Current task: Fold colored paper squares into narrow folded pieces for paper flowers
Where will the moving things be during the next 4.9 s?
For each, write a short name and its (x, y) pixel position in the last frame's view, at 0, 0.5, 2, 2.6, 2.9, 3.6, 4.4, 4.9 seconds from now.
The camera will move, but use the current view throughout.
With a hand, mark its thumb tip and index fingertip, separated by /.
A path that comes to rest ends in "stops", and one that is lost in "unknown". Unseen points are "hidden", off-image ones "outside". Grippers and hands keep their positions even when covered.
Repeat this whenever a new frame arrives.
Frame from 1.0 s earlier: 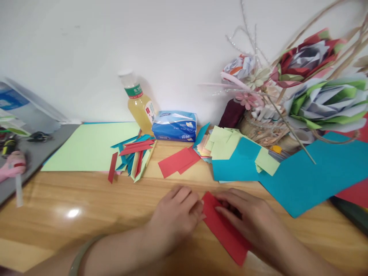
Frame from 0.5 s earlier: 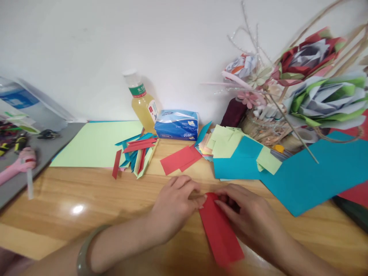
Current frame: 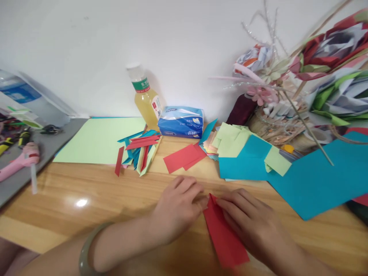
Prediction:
red paper piece: (225, 233) (223, 231) (224, 233) (225, 234) (223, 235) (227, 206) (222, 204) (221, 205)
left hand: (206, 199)/(205, 200) (206, 199)/(204, 199) (208, 198)/(209, 195) (208, 203)/(211, 198) (208, 205)/(213, 198) (213, 229)/(214, 228) (204, 223)/(202, 227) (208, 234)/(207, 225)
right hand: (226, 208)/(216, 204) (231, 216)/(216, 206) (230, 218)/(217, 208) (232, 221)/(221, 214) (248, 233)/(233, 227) (231, 226)/(232, 233) (229, 223)/(225, 231) (223, 229)/(220, 226)

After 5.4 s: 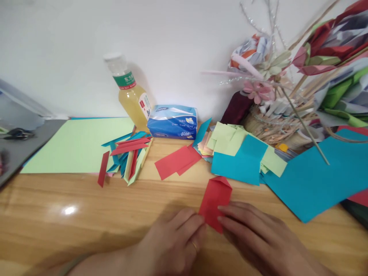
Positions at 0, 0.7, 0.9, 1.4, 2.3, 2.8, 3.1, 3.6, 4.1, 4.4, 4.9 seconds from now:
red paper piece: (215, 203) (216, 204) (216, 203) (216, 202) (217, 203) (219, 223) (232, 252) (231, 255) (231, 257) (231, 257) (232, 261)
left hand: (203, 234)/(208, 231) (205, 243)/(210, 228) (206, 244)/(209, 229) (207, 239)/(214, 222) (206, 234)/(207, 225) (206, 240)/(207, 233) (205, 239)/(207, 230) (208, 243)/(215, 230) (208, 250)/(212, 236) (207, 247)/(215, 230) (209, 243)/(214, 228)
right hand: (238, 232)/(218, 220) (224, 221)/(223, 228) (223, 215)/(225, 226) (223, 216)/(227, 228) (234, 222)/(220, 222) (229, 254)/(210, 248) (234, 217)/(227, 212) (233, 225)/(223, 224) (246, 240)/(219, 226) (246, 240)/(218, 227) (242, 240)/(219, 225)

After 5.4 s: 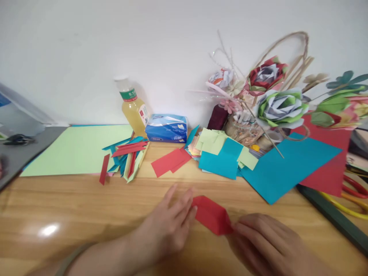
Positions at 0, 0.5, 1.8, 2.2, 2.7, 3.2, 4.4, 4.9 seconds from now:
red paper piece: (211, 215) (205, 198) (206, 198) (206, 199) (205, 196) (204, 195) (208, 192) (209, 194)
left hand: (192, 218)/(197, 208) (194, 209)/(194, 209) (197, 203)/(197, 208) (196, 206)/(196, 213) (195, 200)/(198, 206) (194, 202)/(195, 205) (199, 215)/(207, 209) (198, 222)/(203, 209)
right hand: (240, 232)/(230, 226) (225, 202)/(215, 198) (221, 204)/(218, 203) (219, 201)/(221, 205) (216, 195)/(220, 202) (216, 190)/(221, 200) (233, 200)/(214, 197) (237, 201)/(218, 197)

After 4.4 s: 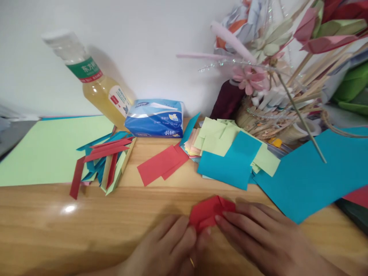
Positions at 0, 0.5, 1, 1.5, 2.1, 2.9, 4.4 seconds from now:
red paper piece: (209, 212) (210, 212) (213, 217) (210, 242) (220, 236) (216, 221) (214, 219)
left hand: (195, 248)/(208, 231) (195, 248)/(203, 228) (189, 240)/(195, 236) (197, 232)/(209, 210) (202, 232)/(201, 231) (203, 232)/(203, 219) (204, 230)/(203, 233)
right hand: (248, 239)/(218, 222) (254, 237)/(224, 220) (262, 257)/(232, 232) outside (243, 241)/(225, 221) (241, 229)/(227, 215) (235, 222)/(236, 228)

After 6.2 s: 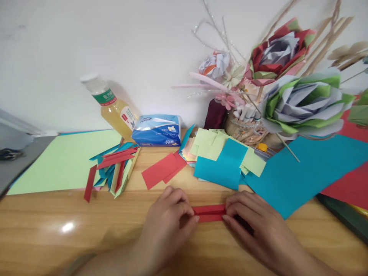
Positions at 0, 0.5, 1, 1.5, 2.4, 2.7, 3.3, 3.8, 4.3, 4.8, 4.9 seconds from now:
left hand: (193, 213)/(192, 221) (192, 221)/(193, 222) (188, 226)/(191, 224) (191, 219)/(192, 224) (190, 217)/(190, 220) (191, 216)/(202, 208) (194, 221)/(202, 215) (189, 241)/(202, 223) stops
right hand: (226, 214)/(228, 220) (224, 211)/(229, 220) (225, 217)/(229, 225) (225, 218)/(229, 225) (221, 212)/(228, 218) (224, 220)/(211, 212) (233, 232)/(210, 215) (233, 229)/(211, 218) (233, 229)/(212, 220) (227, 238)/(209, 221) (221, 246)/(207, 223)

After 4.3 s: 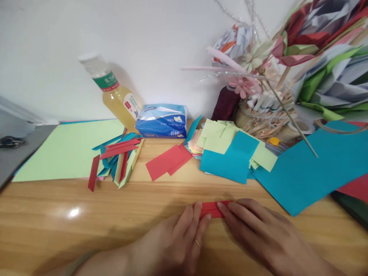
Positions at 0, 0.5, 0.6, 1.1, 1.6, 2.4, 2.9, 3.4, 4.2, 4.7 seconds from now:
left hand: (197, 237)/(208, 217) (198, 235)/(208, 216) (198, 235)/(208, 216) (196, 237)/(204, 218) (197, 228)/(202, 216) (204, 233)/(210, 218) (203, 210)/(201, 214) (194, 197)/(190, 201) (198, 206)/(196, 205) (194, 206)/(200, 207)
right hand: (245, 225)/(221, 214) (238, 233)/(217, 215) (231, 241)/(215, 217) (246, 238)/(228, 218) (246, 236)/(232, 219) (230, 231)/(221, 207) (230, 207)/(227, 212) (225, 197)/(229, 203) (231, 195)/(228, 201) (227, 211)/(221, 214)

